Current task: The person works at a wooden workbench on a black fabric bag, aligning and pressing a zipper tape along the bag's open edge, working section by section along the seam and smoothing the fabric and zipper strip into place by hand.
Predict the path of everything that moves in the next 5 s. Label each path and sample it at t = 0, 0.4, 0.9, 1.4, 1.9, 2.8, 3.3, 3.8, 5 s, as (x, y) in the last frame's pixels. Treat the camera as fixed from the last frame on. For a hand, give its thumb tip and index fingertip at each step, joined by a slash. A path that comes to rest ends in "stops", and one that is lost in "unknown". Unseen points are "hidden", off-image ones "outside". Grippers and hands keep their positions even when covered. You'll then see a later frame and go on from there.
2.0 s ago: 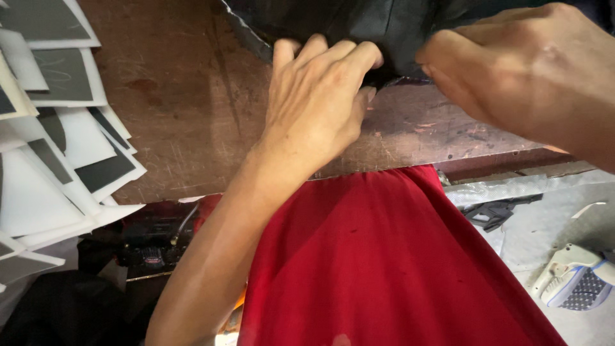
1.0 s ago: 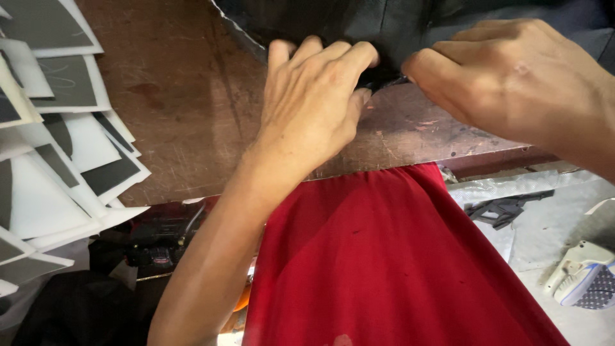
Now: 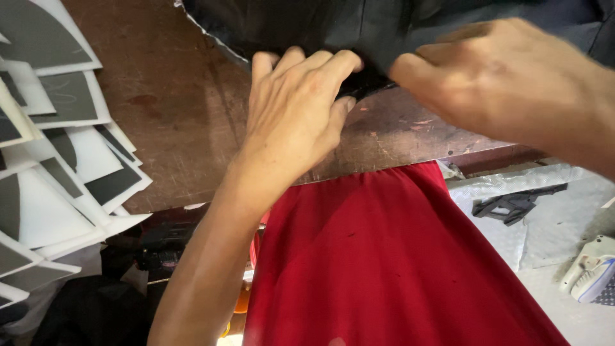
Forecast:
black fabric bag: (380, 29) (391, 18) (408, 13) (408, 21) (400, 27) (401, 17) (398, 28) (397, 34) (394, 28)
left hand: (350, 103)/(357, 69) (369, 93)/(362, 82) (383, 71)/(376, 74) (383, 73)/(380, 65) (380, 79)/(378, 71) (367, 84)/(377, 75) (357, 80)/(378, 69) (367, 85)/(375, 67) (357, 82)/(373, 69)
right hand: (428, 90)/(434, 81) (466, 65)/(484, 47) (465, 68)/(482, 65) (433, 77)/(440, 67) (420, 79)/(440, 76) (429, 67)/(435, 64) (427, 74)/(443, 76) (426, 81)/(449, 82) (415, 73)/(435, 78)

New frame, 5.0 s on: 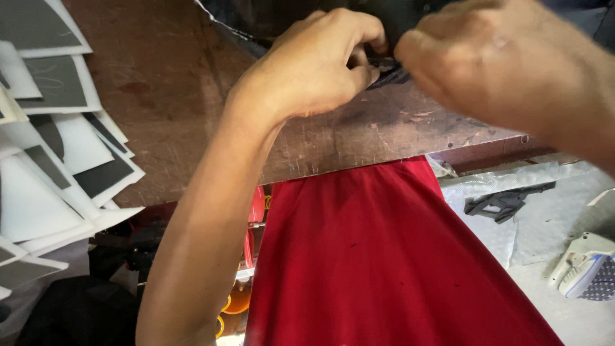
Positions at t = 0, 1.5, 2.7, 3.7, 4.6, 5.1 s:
black fabric bag: (399, 15) (407, 23) (416, 14) (411, 16) (408, 13) (411, 8)
left hand: (359, 72)/(375, 59) (362, 72)/(377, 56) (389, 58)/(388, 65) (390, 66)/(377, 79) (379, 68)/(390, 52) (377, 71)/(388, 50)
right hand: (419, 61)/(440, 66) (433, 70)/(449, 68) (453, 70)/(460, 64) (429, 67)/(434, 61) (427, 76)/(437, 65) (417, 83)/(413, 71)

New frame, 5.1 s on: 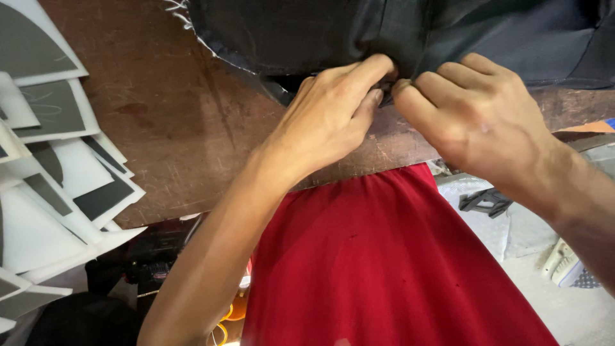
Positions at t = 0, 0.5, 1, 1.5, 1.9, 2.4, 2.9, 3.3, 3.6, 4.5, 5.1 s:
black fabric bag: (408, 34) (410, 35) (411, 32) (411, 33) (411, 38) (407, 42) (405, 37) (401, 35) (404, 39) (406, 52) (416, 58)
small metal blade: hidden hidden hidden hidden (469, 89) (479, 67) (501, 58) (485, 67) (471, 74) hidden hidden
left hand: (377, 92)/(387, 72) (379, 90)/(391, 69) (376, 90)/(391, 65) (379, 88)/(392, 69) (392, 99)/(396, 92) (401, 112)/(395, 103) (386, 126)/(397, 100) (405, 109)/(397, 97) (409, 97)/(404, 78) stops
right hand: (415, 104)/(412, 93) (425, 95)/(440, 93) (417, 108)/(423, 102) (451, 90)/(460, 83) (473, 89)/(490, 93) (477, 75)/(496, 73) (491, 50)/(509, 55) (476, 61)/(497, 64) (471, 74)/(485, 69) (449, 86)/(447, 84) (456, 95)/(458, 88)

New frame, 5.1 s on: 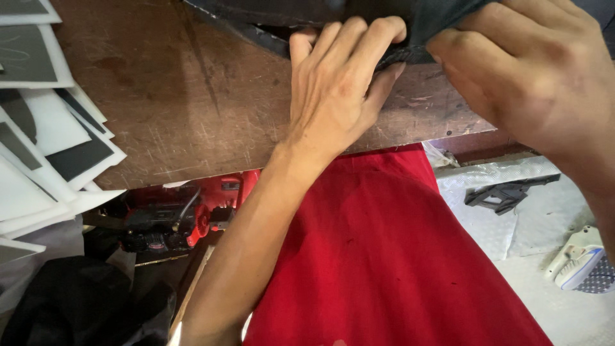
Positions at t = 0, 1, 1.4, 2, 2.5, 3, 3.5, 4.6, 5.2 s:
black fabric bag: (408, 13) (403, 8) (401, 3) (391, 4) (396, 2) (398, 4) (395, 4) (375, 2) outside
small metal blade: hidden hidden hidden (438, 33) (434, 56) hidden hidden hidden (438, 47)
left hand: (397, 62)/(396, 39) (390, 73)/(400, 27) (389, 73)/(401, 32) (388, 82)/(384, 46) (396, 82)/(386, 76) (385, 88)/(380, 82) (384, 87)/(378, 84) (378, 92)/(372, 82) (380, 90)/(373, 83)
right hand: (451, 61)/(453, 50) (431, 65)/(419, 50) (443, 60)/(448, 46) (456, 45)/(455, 27) (455, 65)/(463, 56) (450, 57)/(447, 44) (440, 57)/(439, 47) (466, 53)/(444, 39) (467, 53)/(456, 41)

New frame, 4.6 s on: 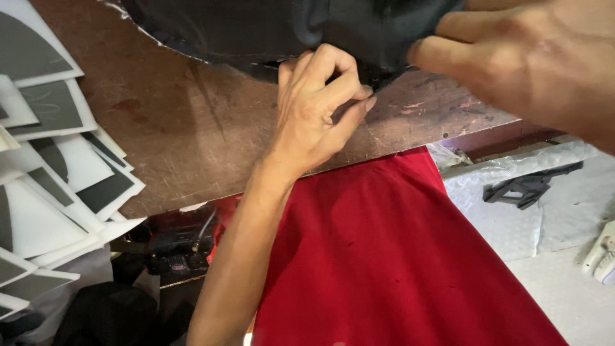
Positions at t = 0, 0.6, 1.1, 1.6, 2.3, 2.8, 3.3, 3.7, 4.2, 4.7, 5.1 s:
black fabric bag: (356, 27) (343, 19) (341, 20) (342, 24) (333, 29) (338, 31) (342, 30) (344, 30) (339, 29) stops
small metal blade: hidden (420, 61) (424, 58) (446, 55) (403, 73) hidden hidden hidden hidden (416, 66) (415, 68)
left hand: (369, 107)/(361, 99) (370, 105)/(363, 100) (369, 104)/(362, 99) (395, 83)/(396, 70) (392, 93)/(396, 84) (392, 98)/(396, 90) (389, 101)/(395, 91) (390, 97)/(394, 85) (389, 96)/(392, 91) stops
right hand: (447, 63)/(424, 53) (448, 64)/(436, 54) (442, 59)/(442, 44) (450, 58)/(461, 47) (433, 71)/(426, 62) (447, 64)/(439, 66) (457, 64)/(430, 59) (453, 57)/(425, 51) (449, 44)/(426, 39) (419, 43)/(434, 32) (431, 30)/(439, 31)

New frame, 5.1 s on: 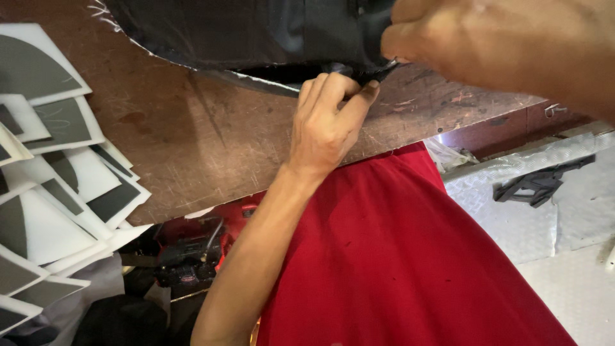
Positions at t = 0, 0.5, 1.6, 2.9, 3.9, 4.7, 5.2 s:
small metal blade: (393, 62) (407, 57) (400, 59) (415, 52) (415, 56) (429, 50) (429, 48)
right hand: (403, 25)/(411, 26) (417, 29)/(425, 24) (415, 34)/(426, 29) (413, 41)/(417, 36) (435, 43)/(410, 35) (434, 46)/(421, 40) (422, 37)/(421, 38)

